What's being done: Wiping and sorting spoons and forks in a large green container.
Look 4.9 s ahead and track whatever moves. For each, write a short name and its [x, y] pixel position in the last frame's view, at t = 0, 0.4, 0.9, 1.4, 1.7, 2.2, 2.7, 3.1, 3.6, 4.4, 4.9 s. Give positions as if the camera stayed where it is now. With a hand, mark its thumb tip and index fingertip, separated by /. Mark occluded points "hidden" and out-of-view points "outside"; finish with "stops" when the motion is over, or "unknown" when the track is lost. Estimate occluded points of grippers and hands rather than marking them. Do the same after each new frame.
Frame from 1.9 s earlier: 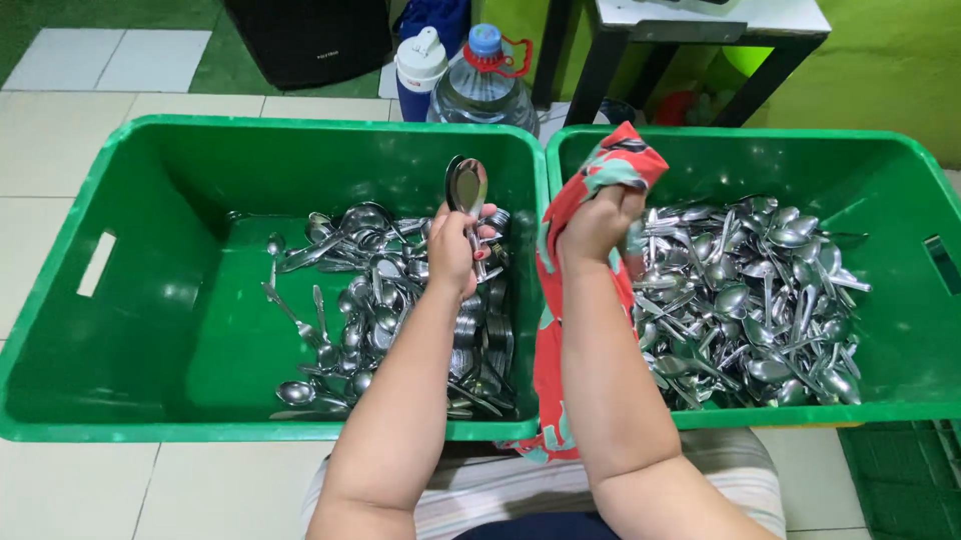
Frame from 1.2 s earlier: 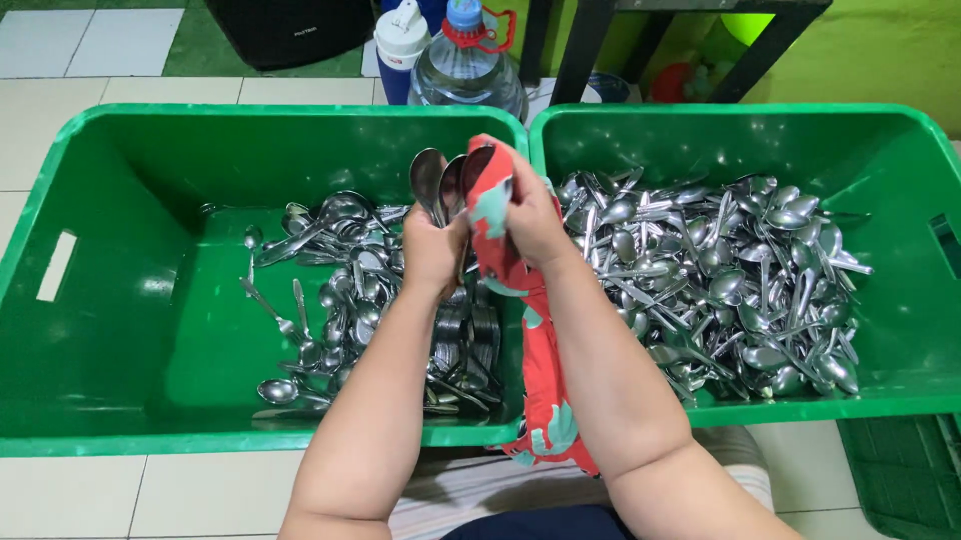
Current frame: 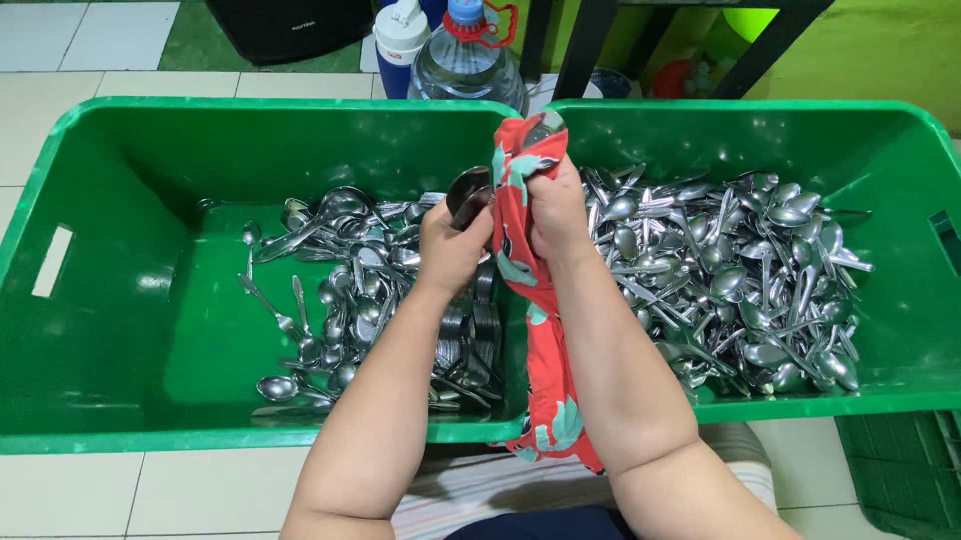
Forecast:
red patterned cloth: [529, 270] [545, 277] [544, 276] [530, 284] [536, 282] [536, 284] [535, 293] [537, 277] [530, 284] stops
steel spoon: [526, 158] [515, 194] [522, 167] [510, 136] [540, 131] [551, 131] [551, 204] [650, 147] hidden hidden hidden
steel spoon: [471, 204] [474, 209] [475, 215] [469, 210] [461, 204] [454, 205] [446, 210] [451, 204] [479, 170] [531, 163] [520, 148]
steel spoon: [466, 192] [470, 197] [472, 207] [467, 203] [453, 193] [443, 190] [435, 195] [445, 198] [433, 189] [492, 209] [477, 202]
left hand: [488, 209]/[489, 213] [495, 210]/[493, 208] [489, 213]/[485, 225] [470, 205]/[474, 218] [480, 201]/[479, 209] [501, 200]/[478, 200] [461, 226]/[460, 193] [462, 212]/[454, 193] [483, 205]/[467, 215] [494, 224]/[487, 239] [488, 212]/[492, 226]
right hand: [508, 164]/[517, 148] [549, 139]/[550, 138] [563, 148]/[545, 156] [500, 170]/[490, 181] [519, 156]/[510, 170] [520, 165]/[525, 158] [514, 162]/[500, 165] [562, 154]/[575, 152] [483, 203]/[489, 149] [527, 161]/[515, 162] [502, 184]/[505, 156]

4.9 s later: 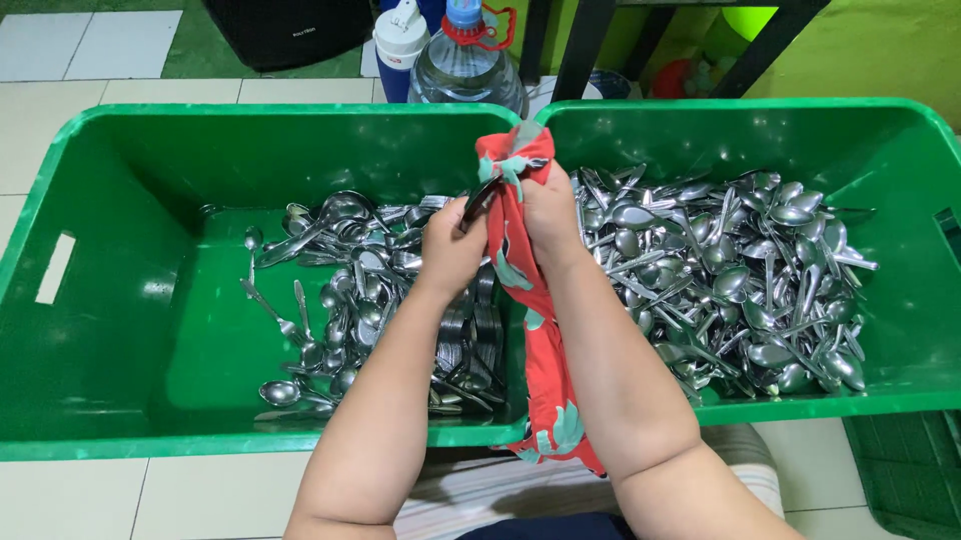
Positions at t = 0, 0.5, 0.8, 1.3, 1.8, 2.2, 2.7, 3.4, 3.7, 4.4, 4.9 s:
steel spoon: [520, 150] [515, 183] [521, 167] [509, 146] [553, 137] [558, 138] [554, 117] [656, 286] stops
steel spoon: [478, 204] [488, 208] [496, 211] [490, 205] [462, 200] [455, 201] [445, 193] [466, 183] [472, 205] [510, 141] [508, 212]
left hand: [489, 213]/[492, 228] [497, 217]/[486, 242] [490, 219]/[478, 239] [472, 222]/[472, 231] [493, 204]/[487, 218] [493, 197]/[483, 213] [483, 192]/[477, 202] [486, 211]/[490, 228] [490, 221]/[495, 239] [482, 210]/[491, 229] [502, 223]/[495, 247]
right hand: [502, 186]/[505, 158] [552, 149]/[548, 146] [537, 154]/[521, 177] [523, 188]/[504, 187] [559, 158]/[545, 164] [561, 159]/[555, 157] [502, 183]/[497, 169] [487, 199]/[479, 176] [506, 187]/[490, 166] [498, 193]/[496, 170] [533, 158]/[542, 133]

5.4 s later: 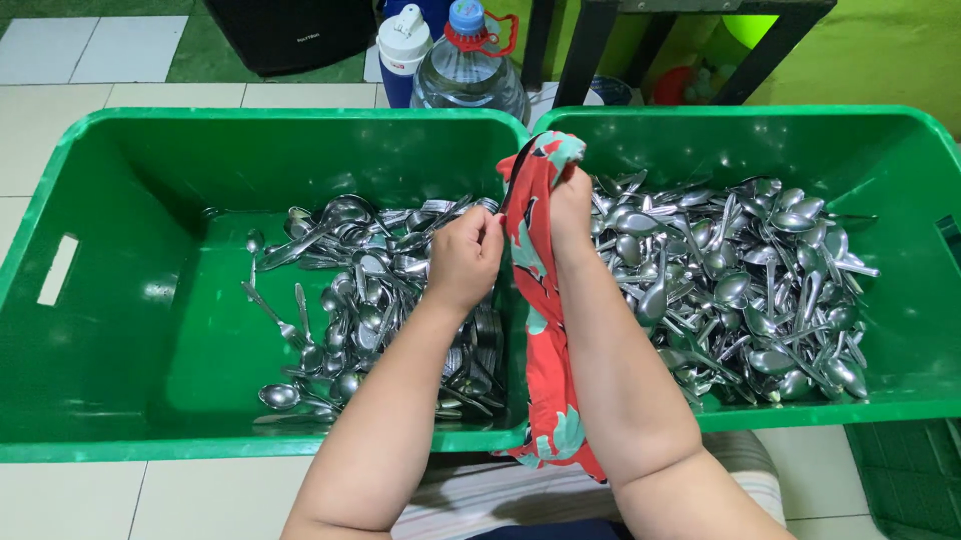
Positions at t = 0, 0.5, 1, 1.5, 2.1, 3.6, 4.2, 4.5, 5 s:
red patterned cloth: [541, 285] [529, 294] [537, 286] [528, 295] [542, 284] [550, 268] [544, 278] stops
steel spoon: [515, 177] [510, 139] [557, 133] [548, 128] hidden hidden hidden hidden hidden
bunch of steel spoons: hidden hidden hidden hidden hidden [401, 365] [392, 344] [390, 329] [383, 284]
left hand: [500, 217]/[493, 241] [473, 207]/[476, 229] [496, 204]/[493, 217] [472, 200]/[483, 229] [467, 198]/[472, 221] [410, 362]/[385, 347] [403, 344]/[391, 346] [398, 315]/[390, 320] [380, 293]/[381, 272]
right hand: [536, 159]/[517, 179] [508, 186]/[495, 194] [560, 155]/[544, 170] [487, 174]/[488, 162] [578, 176]/[576, 153] [565, 162]/[571, 188] [561, 161]/[552, 184] [567, 166]/[552, 180] [559, 155]/[562, 184]

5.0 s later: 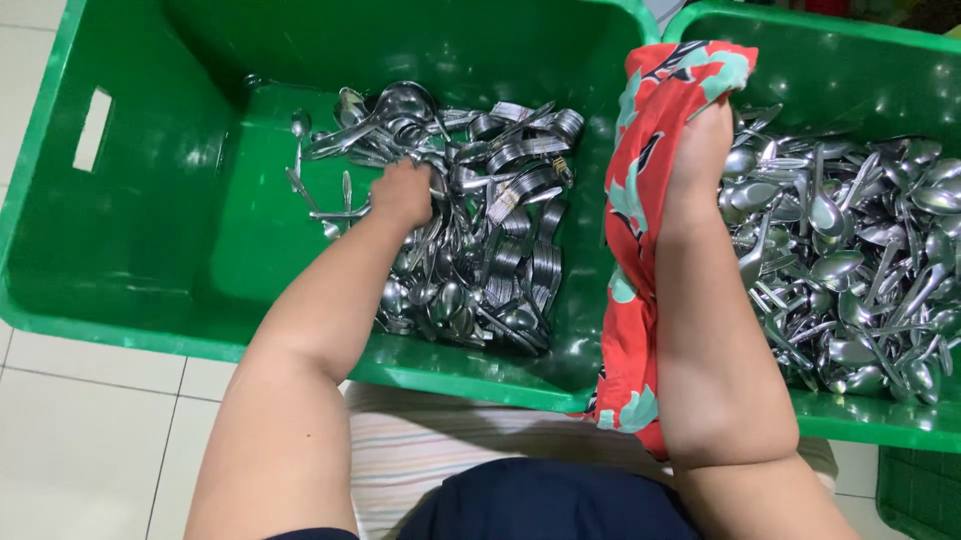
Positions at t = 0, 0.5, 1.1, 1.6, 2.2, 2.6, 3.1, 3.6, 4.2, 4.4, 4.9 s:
bunch of steel spoons: [423, 195] [418, 187] [406, 145] [433, 182] [435, 201] [437, 203] [437, 132] [410, 135] [392, 166] [383, 165] [367, 152]
left hand: [420, 204]/[422, 181] [401, 193]/[417, 176] [397, 120]/[395, 112] [420, 219]/[444, 176] [421, 212]/[442, 174] [434, 222]/[445, 177] [425, 145]/[430, 131] [411, 161]/[407, 120] [392, 156]/[388, 157] [388, 140]/[387, 147] [364, 136]/[360, 148]
right hand: [692, 63]/[688, 106] [685, 73]/[684, 99] [695, 78]/[677, 76] [681, 81]/[681, 111] [676, 78]/[674, 98] [687, 74]/[676, 89] [689, 73]/[682, 81] [685, 75]/[679, 81] [674, 85]/[689, 109] [664, 88]/[686, 107] [690, 74]/[679, 84]

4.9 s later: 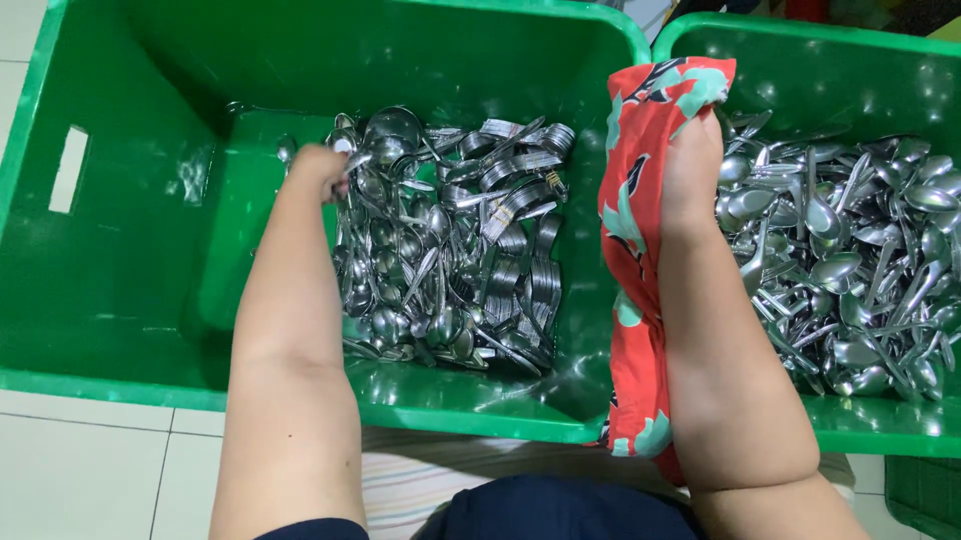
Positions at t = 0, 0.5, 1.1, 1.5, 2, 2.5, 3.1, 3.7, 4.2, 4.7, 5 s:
bunch of steel spoons: [353, 168] [373, 171] [381, 151] [346, 126] [355, 161] [382, 150] [358, 157] [358, 156] [385, 168] [402, 183] [418, 196]
left hand: [349, 152]/[345, 164] [379, 181]/[358, 167] [387, 168]/[365, 159] [337, 123]/[317, 105] [340, 144]/[342, 121] [383, 145]/[348, 164] [372, 155]/[340, 169] [332, 133]/[335, 127] [393, 200]/[377, 164] [412, 197]/[395, 179] [417, 204]/[408, 191]
right hand: [672, 88]/[662, 97] [663, 98]/[645, 92] [655, 98]/[638, 85] [668, 89]/[646, 84] [658, 83]/[650, 86] [655, 97]/[636, 86] [658, 84]/[634, 85] [656, 84]/[634, 80] [660, 80]/[643, 86] [650, 97]/[627, 88] [652, 91]/[630, 83]

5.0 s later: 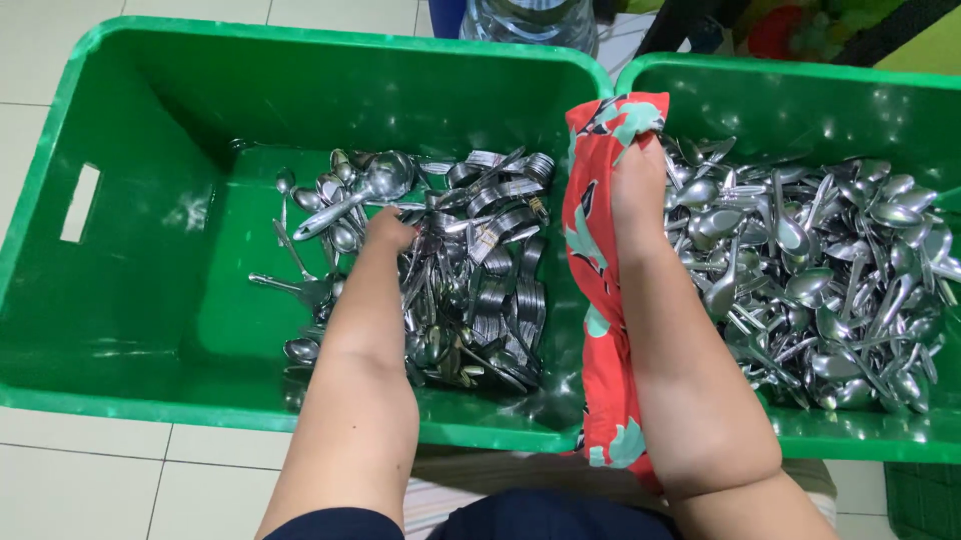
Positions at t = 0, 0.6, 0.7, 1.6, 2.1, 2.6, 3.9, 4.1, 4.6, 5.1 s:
bunch of steel spoons: [411, 225] [417, 244] [419, 245] [427, 241] [408, 204] [400, 155] [511, 180] [518, 193] [496, 229] [522, 184]
left hand: [410, 233]/[402, 220] [418, 243]/[416, 236] [418, 242]/[418, 240] [422, 246]/[420, 235] [398, 209]/[403, 184] [387, 137]/[379, 105] [555, 216]/[463, 85] [545, 226]/[468, 92] [536, 233]/[497, 118] [552, 220]/[534, 229]
right hand: [614, 125]/[595, 118] [616, 126]/[598, 122] [612, 123]/[594, 122] [614, 128]/[597, 122] [610, 125]/[595, 118] [601, 126]/[586, 122] [520, 196]/[529, 124] [515, 228]/[514, 136] [534, 205]/[519, 168] [567, 158]/[574, 121]

